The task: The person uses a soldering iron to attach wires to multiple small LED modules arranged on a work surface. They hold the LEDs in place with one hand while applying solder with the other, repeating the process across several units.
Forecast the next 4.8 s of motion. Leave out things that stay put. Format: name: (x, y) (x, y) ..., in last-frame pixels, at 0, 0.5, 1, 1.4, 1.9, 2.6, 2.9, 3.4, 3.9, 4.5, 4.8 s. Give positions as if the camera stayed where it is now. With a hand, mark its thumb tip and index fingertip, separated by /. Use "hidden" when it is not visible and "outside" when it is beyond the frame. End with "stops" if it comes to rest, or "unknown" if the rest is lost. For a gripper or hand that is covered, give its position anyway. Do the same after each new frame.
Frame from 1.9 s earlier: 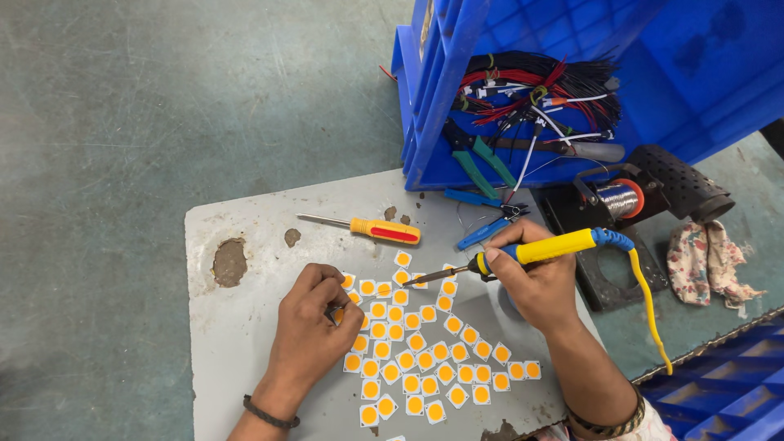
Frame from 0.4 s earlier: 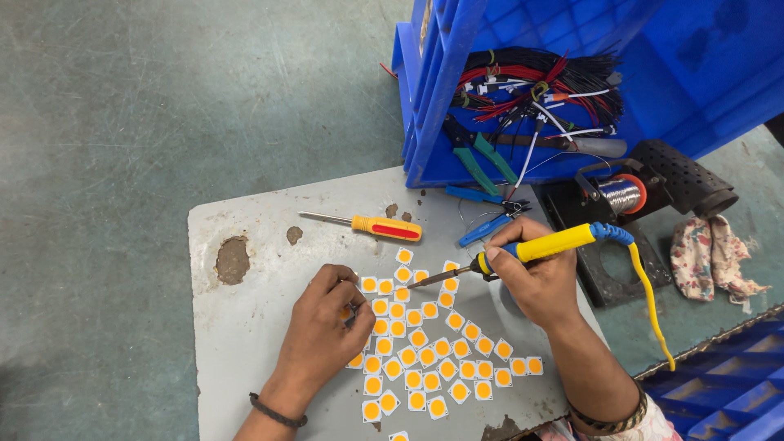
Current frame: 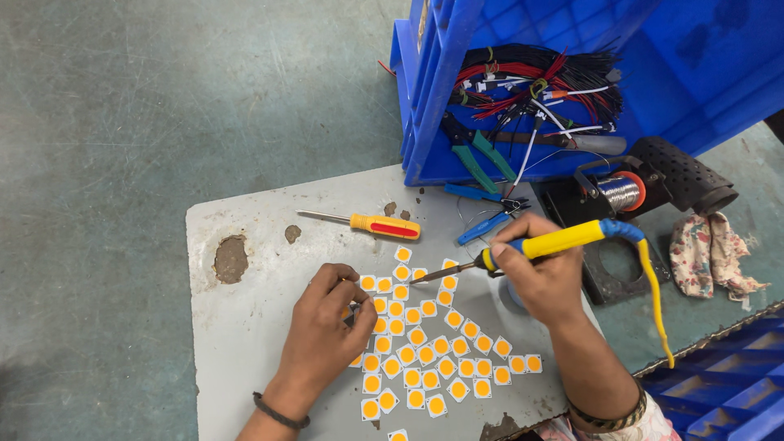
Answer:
yellow and blue soldering iron: (527, 247) (527, 231) (524, 231) (546, 219) (579, 251) (563, 262) (564, 261) (569, 273) (567, 274) (575, 271) (556, 266)
left hand: (367, 302)/(360, 300) (371, 304)/(364, 302) (376, 303)/(370, 301) (369, 295)/(364, 292) (409, 281)/(402, 279) (412, 293)/(404, 292) (416, 293)/(408, 290) (413, 303)/(406, 300) (415, 305)/(406, 303) (409, 292)/(400, 290) (408, 290)/(401, 285)
right hand: (499, 248)/(501, 247) (497, 231)/(499, 232) (494, 233)/(497, 233) (517, 214)/(518, 216) (578, 236)/(566, 236) (553, 248)/(544, 249) (554, 247)/(546, 250) (567, 261)/(557, 262) (563, 262)/(553, 263) (575, 256)/(567, 258) (554, 254)/(547, 254)

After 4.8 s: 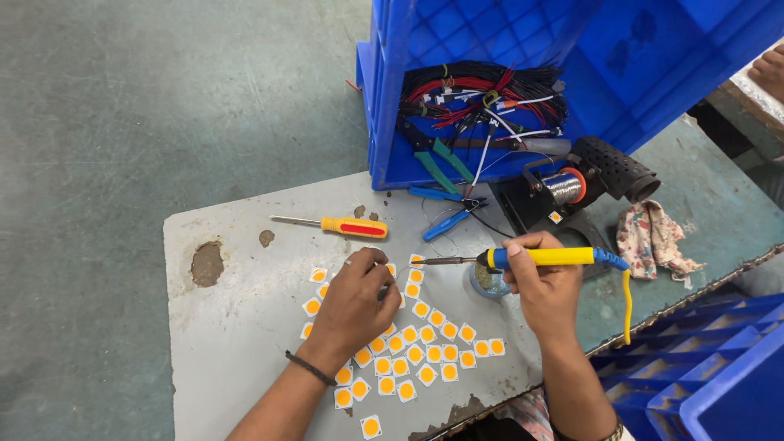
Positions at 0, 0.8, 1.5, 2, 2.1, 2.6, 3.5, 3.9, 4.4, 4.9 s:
yellow and blue soldering iron: (517, 257) (525, 259) (516, 266) (523, 266) (517, 268) (517, 268) (526, 279) (528, 278) (534, 276) (480, 347)
left hand: (392, 286)/(386, 282) (392, 291)/(385, 288) (393, 298)/(385, 298) (394, 299)/(385, 299) (395, 301)/(385, 301) (398, 296)/(392, 297) (408, 311)/(403, 311) (413, 307)/(407, 304) (407, 324)/(401, 322) (430, 371)/(432, 377)
right hand: (514, 246)/(509, 247) (525, 245)/(519, 248) (511, 254)/(506, 256) (520, 254)/(515, 257) (516, 257)/(510, 260) (515, 257)/(509, 259) (522, 266)/(518, 269) (524, 267)/(519, 268) (538, 279)/(525, 252) (443, 373)/(458, 353)

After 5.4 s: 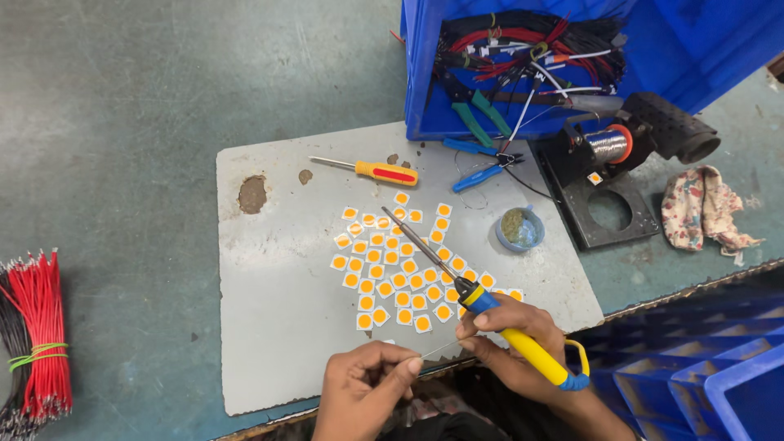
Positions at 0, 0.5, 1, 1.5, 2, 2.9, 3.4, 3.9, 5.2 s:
yellow and blue soldering iron: (494, 314) (544, 291) (575, 261) (555, 255) (555, 255) (551, 253) (563, 252) (545, 256) (537, 256)
short piece of solder wire: (439, 349) (394, 316) hidden hidden hidden hidden hidden hidden hidden
left hand: (416, 364)/(418, 364) (380, 314)/(374, 311) (404, 281)/(397, 283) (406, 283)/(399, 285) (406, 280)/(399, 286) (413, 277)/(404, 284) (396, 276)/(391, 279) (401, 278)/(394, 282) (402, 270)/(397, 276)
right hand: (463, 343)/(481, 323) (528, 299)/(533, 263) (575, 251)/(573, 248) (548, 244)/(548, 243) (549, 246)/(550, 242) (544, 243)/(545, 239) (560, 242)/(561, 239) (537, 249)/(538, 245) (530, 249)/(532, 244)

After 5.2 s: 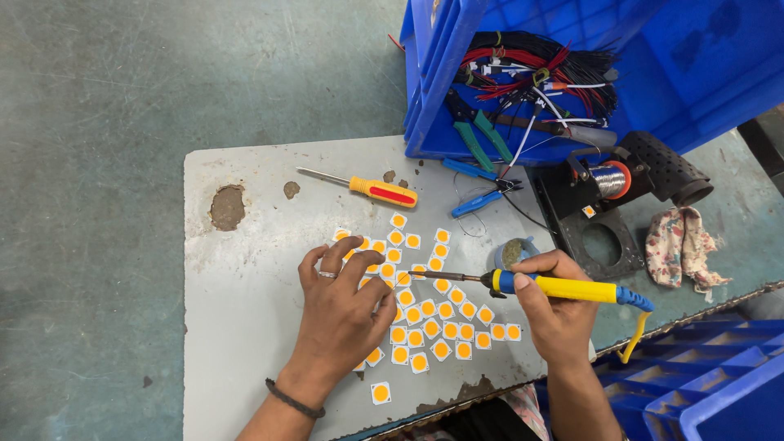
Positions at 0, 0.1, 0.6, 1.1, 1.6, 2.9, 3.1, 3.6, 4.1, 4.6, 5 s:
yellow and blue soldering iron: (527, 284) (527, 284) (516, 277) (502, 269) (502, 270) (495, 271) (496, 272) (504, 273) (520, 284) (514, 285) (509, 284)
left hand: (387, 294)/(381, 301) (387, 293)/(381, 300) (372, 282)/(366, 286) (372, 279)/(364, 284) (370, 275)/(364, 278) (367, 279)/(361, 283) (367, 279)/(361, 283) (362, 276)/(355, 276) (370, 292)/(369, 294) stops
right hand: (520, 277)/(521, 271) (519, 277)/(520, 271) (509, 273)/(509, 264) (492, 266)/(492, 257) (491, 267)/(493, 258) (483, 268)/(484, 260) (484, 268)/(486, 260) (494, 270)/(496, 259) (510, 280)/(510, 272) (504, 281)/(506, 273) (500, 280)/(500, 272)

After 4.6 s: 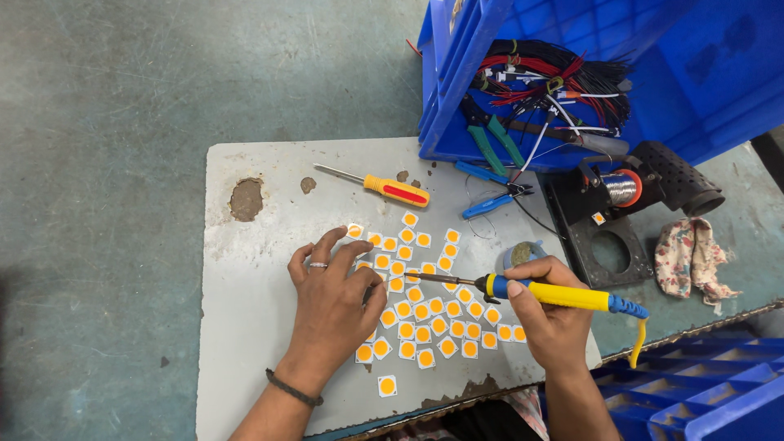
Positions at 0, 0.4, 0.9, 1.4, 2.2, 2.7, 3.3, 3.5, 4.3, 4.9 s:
yellow and blue soldering iron: (522, 289) (517, 288) (524, 291) (519, 292) (531, 293) (525, 296) (523, 293) (525, 294) (545, 299) (530, 296)
left hand: (379, 287)/(375, 290) (379, 286)/(375, 290) (382, 286)/(379, 289) (384, 287)/(380, 290) (392, 284)/(391, 287) (390, 286)/(389, 288) (396, 282)/(394, 284) (389, 278)/(385, 278) (400, 286)/(396, 288) (399, 287)/(397, 287)
right hand: (512, 284)/(514, 277) (508, 283)/(509, 276) (514, 286)/(514, 276) (509, 288)/(509, 280) (521, 289)/(522, 279) (515, 290)/(516, 282) (513, 289)/(513, 281) (516, 288)/(517, 280) (537, 293)/(539, 284) (521, 290)/(520, 282)

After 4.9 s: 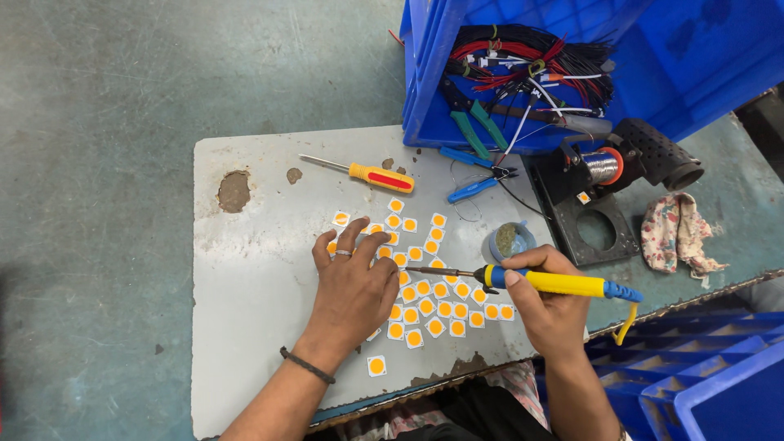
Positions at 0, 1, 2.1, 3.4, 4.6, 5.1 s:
yellow and blue soldering iron: (519, 279) (528, 282) (519, 294) (574, 293) (619, 324) (669, 337)
blue-handled wire cutters: (484, 173) (484, 173) (484, 173) (484, 173) (474, 177) (506, 181)
left hand: (391, 276)/(389, 276) (386, 286)/(384, 288) (381, 287)/(388, 283) (366, 281)/(376, 270) (417, 190)/(412, 181) outside/(459, 8)
right hand: (510, 274)/(509, 266) (520, 276)/(521, 267) (508, 289)/(509, 280) (574, 290)/(575, 277) (620, 322)/(619, 304) (675, 345)/(670, 322)

